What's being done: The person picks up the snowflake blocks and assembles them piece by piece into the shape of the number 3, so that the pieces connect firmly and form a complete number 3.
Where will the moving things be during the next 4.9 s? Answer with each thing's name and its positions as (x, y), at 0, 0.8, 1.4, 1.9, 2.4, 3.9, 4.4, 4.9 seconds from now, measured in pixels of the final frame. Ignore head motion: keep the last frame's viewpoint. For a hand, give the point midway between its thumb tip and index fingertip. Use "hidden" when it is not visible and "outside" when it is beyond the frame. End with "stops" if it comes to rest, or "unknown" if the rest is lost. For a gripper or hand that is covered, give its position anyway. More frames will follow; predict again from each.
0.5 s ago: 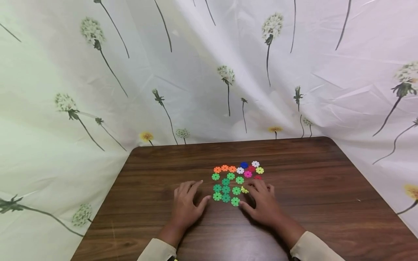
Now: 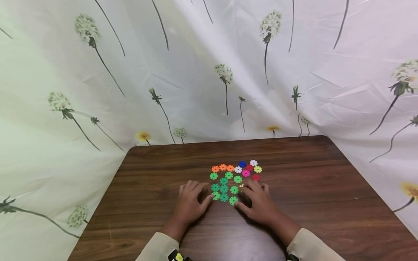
light green snowflake block: (216, 196) (216, 196) (216, 196) (216, 196) (216, 196) (216, 193) (222, 189) (222, 187)
light green snowflake block: (234, 201) (234, 201) (234, 201) (234, 201) (235, 200) (235, 195) (236, 190) (233, 188)
left hand: (203, 190) (207, 194) (207, 194) (206, 196) (208, 196) (207, 193) (212, 188) (212, 186)
right hand: (228, 196) (225, 199) (225, 201) (226, 202) (227, 200) (224, 193) (225, 188) (223, 187)

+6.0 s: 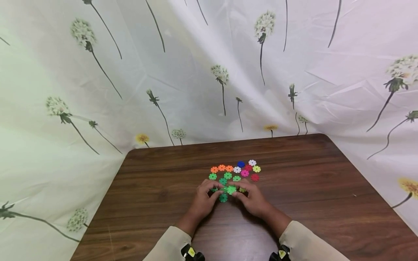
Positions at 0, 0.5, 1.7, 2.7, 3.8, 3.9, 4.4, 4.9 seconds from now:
light green snowflake block: (225, 189) (226, 190) (226, 189) (227, 191) (227, 191) (227, 190) (229, 192) (232, 194)

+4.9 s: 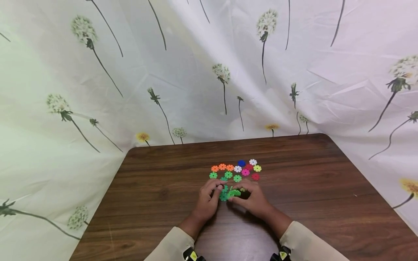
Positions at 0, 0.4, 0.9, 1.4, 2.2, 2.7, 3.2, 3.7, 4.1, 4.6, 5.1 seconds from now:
dark green snowflake block: (223, 197) (223, 197) (223, 197) (223, 197) (224, 196) (222, 195) (221, 195) (221, 192) (223, 188) stops
left hand: (216, 185) (219, 188) (219, 188) (219, 188) (216, 195) (214, 195) (213, 196) (216, 193) stops

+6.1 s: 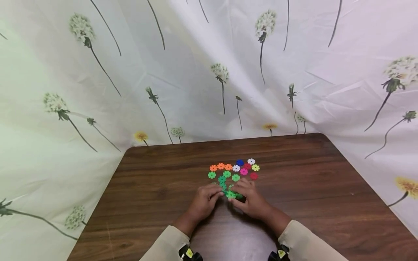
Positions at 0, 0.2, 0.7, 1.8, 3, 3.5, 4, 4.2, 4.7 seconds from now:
light green snowflake block: (231, 195) (230, 195) (230, 193) (233, 192) (239, 191) hidden hidden hidden hidden
left hand: (216, 192) (216, 192) (216, 191) (217, 192) (206, 185) (206, 187) (204, 187) (203, 185) (209, 184)

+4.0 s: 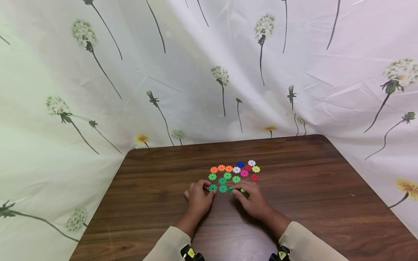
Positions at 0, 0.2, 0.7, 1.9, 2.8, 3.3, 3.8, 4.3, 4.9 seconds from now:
dark green snowflake block: (213, 188) (212, 186) (218, 182) (225, 186) (226, 187) stops
left hand: (205, 188) (204, 186) (210, 184) (214, 185) (215, 186) (218, 188) (220, 189) (221, 190) (219, 184)

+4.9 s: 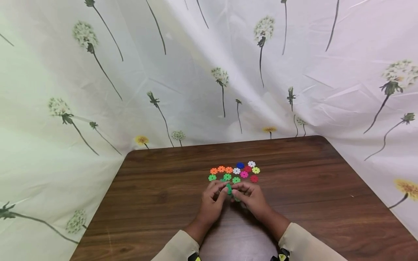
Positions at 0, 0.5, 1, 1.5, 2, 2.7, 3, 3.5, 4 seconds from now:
left hand: (220, 185) (219, 185) (218, 183) (222, 187) (219, 186) (213, 187) (214, 188) (211, 188) (213, 182)

